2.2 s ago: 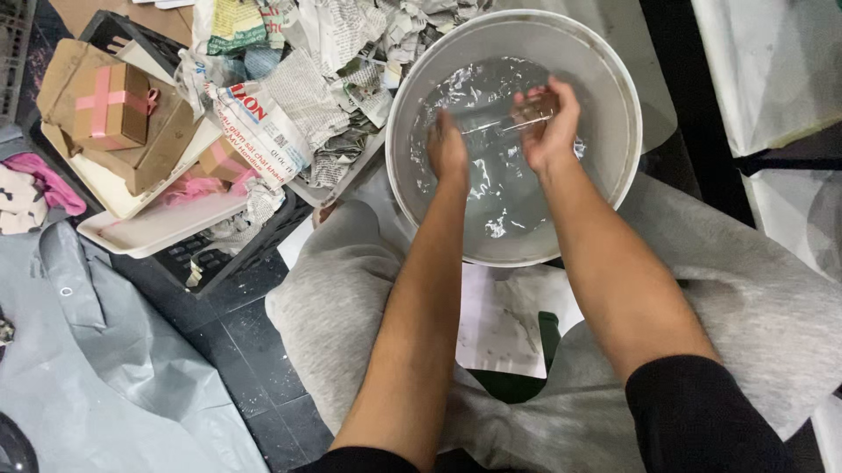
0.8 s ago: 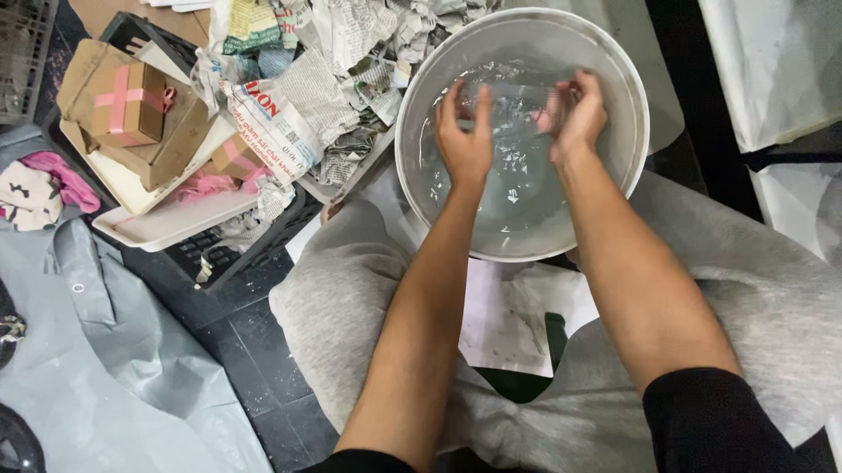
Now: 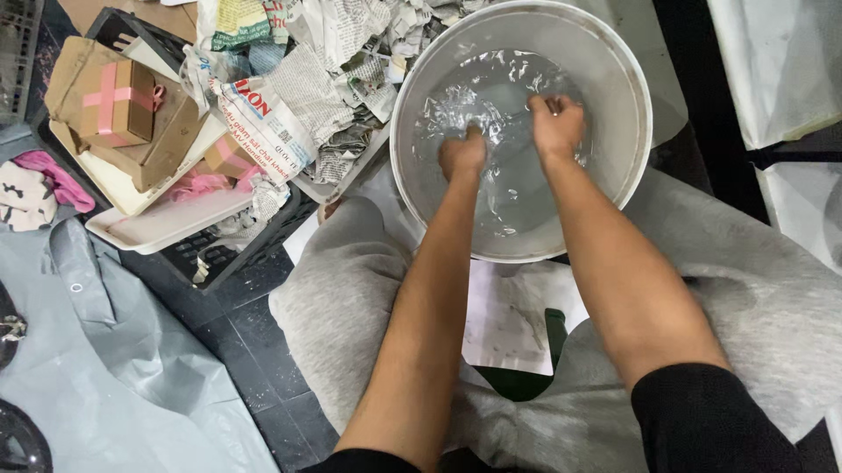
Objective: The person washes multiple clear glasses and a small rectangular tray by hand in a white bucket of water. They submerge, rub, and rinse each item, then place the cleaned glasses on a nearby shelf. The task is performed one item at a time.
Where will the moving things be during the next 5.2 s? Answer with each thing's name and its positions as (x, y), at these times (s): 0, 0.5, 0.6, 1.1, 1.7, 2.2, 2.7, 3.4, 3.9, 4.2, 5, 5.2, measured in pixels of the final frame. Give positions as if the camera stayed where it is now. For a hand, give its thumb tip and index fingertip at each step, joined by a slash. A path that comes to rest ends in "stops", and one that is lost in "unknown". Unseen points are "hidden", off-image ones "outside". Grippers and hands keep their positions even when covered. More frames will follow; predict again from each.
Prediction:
tall clear ribbed glass: (510, 125) (507, 108) (511, 106) (513, 80) (484, 141) (494, 154) (513, 151) (506, 143) (487, 152) stops
left hand: (473, 125)/(459, 147) (502, 93)/(487, 102) (500, 89)/(480, 90) (453, 84)/(455, 81) (477, 108)/(496, 109) (480, 107)/(490, 129) (489, 113)/(504, 143) (489, 188)/(455, 134) (477, 197)/(447, 141) (487, 198)/(456, 134) (507, 218)/(478, 114) (510, 211)/(486, 114)
right hand: (535, 100)/(543, 103) (543, 78)/(539, 97) (557, 67)/(545, 90) (542, 48)/(551, 36) (484, 172)/(471, 129) (496, 128)/(511, 113) (500, 112)/(544, 100) (488, 130)/(532, 134) (532, 111)/(528, 143) (545, 125)/(543, 147) (464, 212)/(485, 132) (466, 210)/(483, 140)

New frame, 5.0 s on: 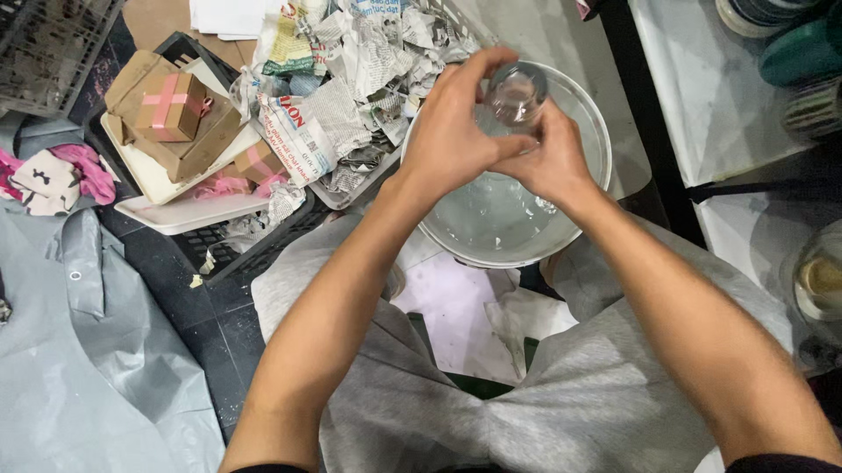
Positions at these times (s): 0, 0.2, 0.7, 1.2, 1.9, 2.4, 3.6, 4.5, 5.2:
tall clear ribbed glass: (510, 102) (508, 108) (516, 108) (510, 118) (537, 109) (529, 107) (549, 77) (547, 83) (549, 102)
left hand: (525, 148)/(510, 59) (523, 153)/(508, 75) (511, 155)/(496, 81) (504, 155)/(492, 83) (492, 144)/(474, 68) (469, 82)/(469, 83) (475, 69)/(472, 91) (450, 62)/(479, 114) (451, 57)/(482, 115)
right hand: (482, 159)/(503, 95) (482, 164)/(499, 105) (483, 145)/(518, 102) (478, 145)/(512, 95) (487, 133)/(532, 95) (488, 131)/(539, 82) (498, 117)/(548, 72) (498, 117)/(546, 84) (503, 127)/(546, 80)

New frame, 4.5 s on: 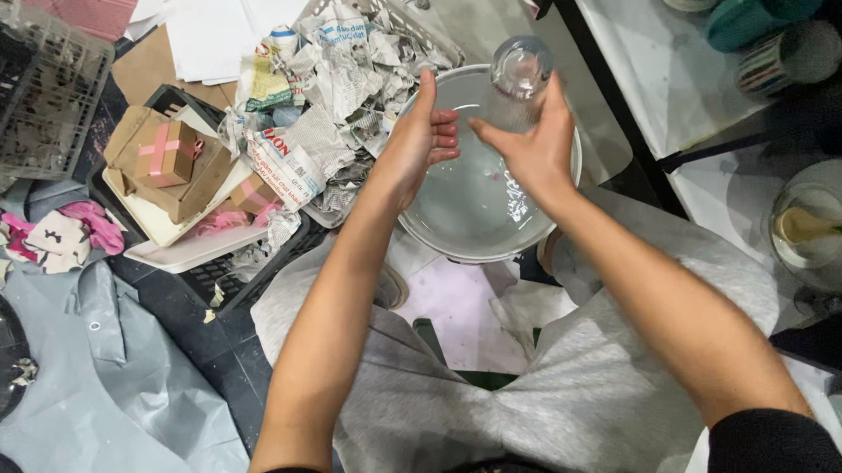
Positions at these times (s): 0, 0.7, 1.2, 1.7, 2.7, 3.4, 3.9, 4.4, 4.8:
tall clear ribbed glass: (516, 87) (518, 105) (449, 141) (486, 155) (518, 139) (819, 406) outside outside outside
left hand: (420, 78)/(458, 122) (419, 75)/(460, 123) (440, 73)/(445, 78) (474, 99)/(458, 108) (476, 94)/(462, 86) (777, 318)/(802, 286) outside/(817, 467) outside outside
right hand: (473, 124)/(515, 87) (478, 133)/(512, 85) (492, 180)/(479, 81) (470, 191)/(477, 130) (498, 142)/(496, 136) (744, 373)/outside outside outside outside

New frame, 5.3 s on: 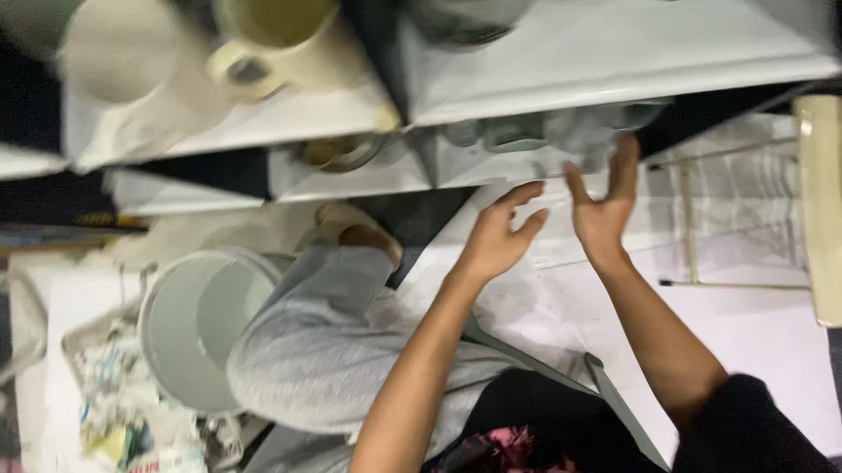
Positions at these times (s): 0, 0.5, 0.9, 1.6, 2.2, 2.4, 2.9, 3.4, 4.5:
small clear glass: hidden hidden hidden hidden hidden hidden hidden (178, 334) (229, 332)
left hand: (544, 215)/(539, 184) (271, 308)/(266, 287) (74, 434)/(53, 420) (234, 365)/(224, 354) (259, 352)/(256, 341) (261, 345)/(257, 335) (264, 346)/(261, 334) (237, 356)/(232, 351) (228, 333)/(239, 342)
right hand: (562, 168)/(615, 134) (322, 271)/(313, 258) (98, 408)/(64, 384) (268, 316)/(263, 301) (264, 296)/(266, 275) (264, 290)/(268, 274) (243, 289)/(246, 286) (178, 338)/(172, 340) (218, 328)/(232, 321)

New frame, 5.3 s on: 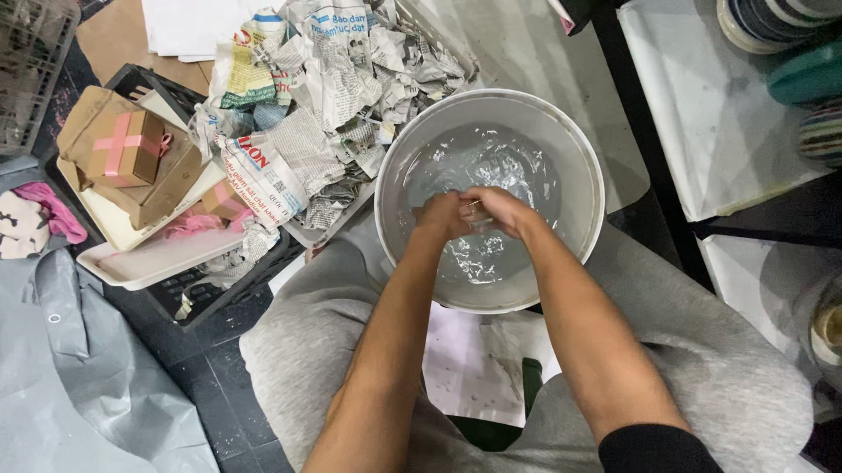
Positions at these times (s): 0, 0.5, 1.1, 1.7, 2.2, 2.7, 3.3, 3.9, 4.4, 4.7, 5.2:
small clear glass: (474, 212) (493, 189) (480, 176) (497, 183) (495, 183) (482, 198) (484, 180) (492, 182) (484, 183) (495, 169) (512, 175)
left hand: (469, 231)/(459, 206) (500, 215)/(479, 171) (472, 159)/(459, 170) (498, 178)/(498, 175) (495, 184)/(497, 174) (475, 165)/(451, 163) (507, 154)/(485, 133) (473, 131)/(481, 151) (465, 148)/(460, 172) (490, 146)/(461, 145) (478, 145)/(481, 159)
right hand: (465, 193)/(459, 205) (492, 164)/(505, 173) (509, 160)/(506, 172) (525, 157)/(516, 174) (517, 159)/(514, 179) (499, 183)/(495, 210) (502, 156)/(486, 172) (511, 156)/(495, 160) (509, 152)/(494, 172) (514, 150)/(501, 162) (523, 152)/(525, 167)

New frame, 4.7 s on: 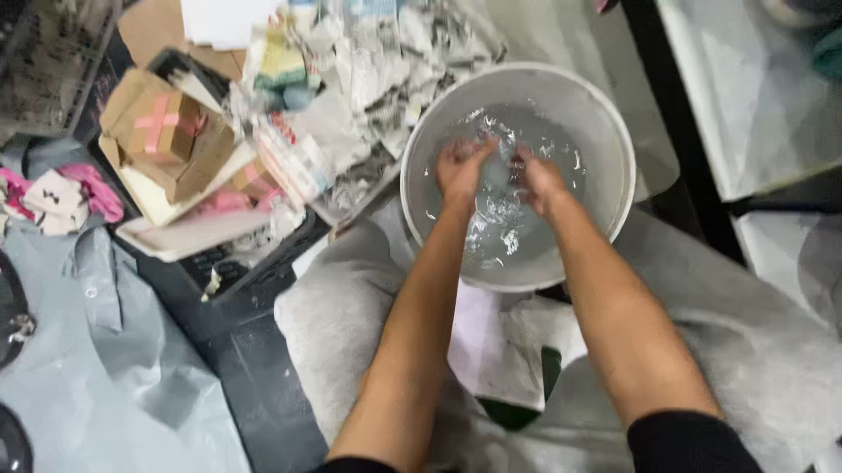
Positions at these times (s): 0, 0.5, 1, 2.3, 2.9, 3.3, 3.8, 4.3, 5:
small clear glass: (500, 160) (516, 163) (526, 167) (529, 167) (541, 167) (544, 165) (530, 157) (499, 184) (517, 184)
left hand: (494, 136)/(465, 138) (482, 134)/(485, 149) (476, 152)/(516, 176) (467, 220)/(474, 201) (467, 226)/(468, 209) (475, 230)/(477, 193) (534, 217)/(510, 157) (490, 224)/(491, 164) (505, 207)/(528, 159)
right hand: (518, 141)/(506, 155) (527, 137)/(529, 154) (507, 196)/(533, 141) (501, 183)/(521, 163) (509, 182)/(532, 165) (509, 175)/(534, 159) (506, 154)/(512, 151) (499, 200)/(513, 163) (523, 206)/(556, 165)

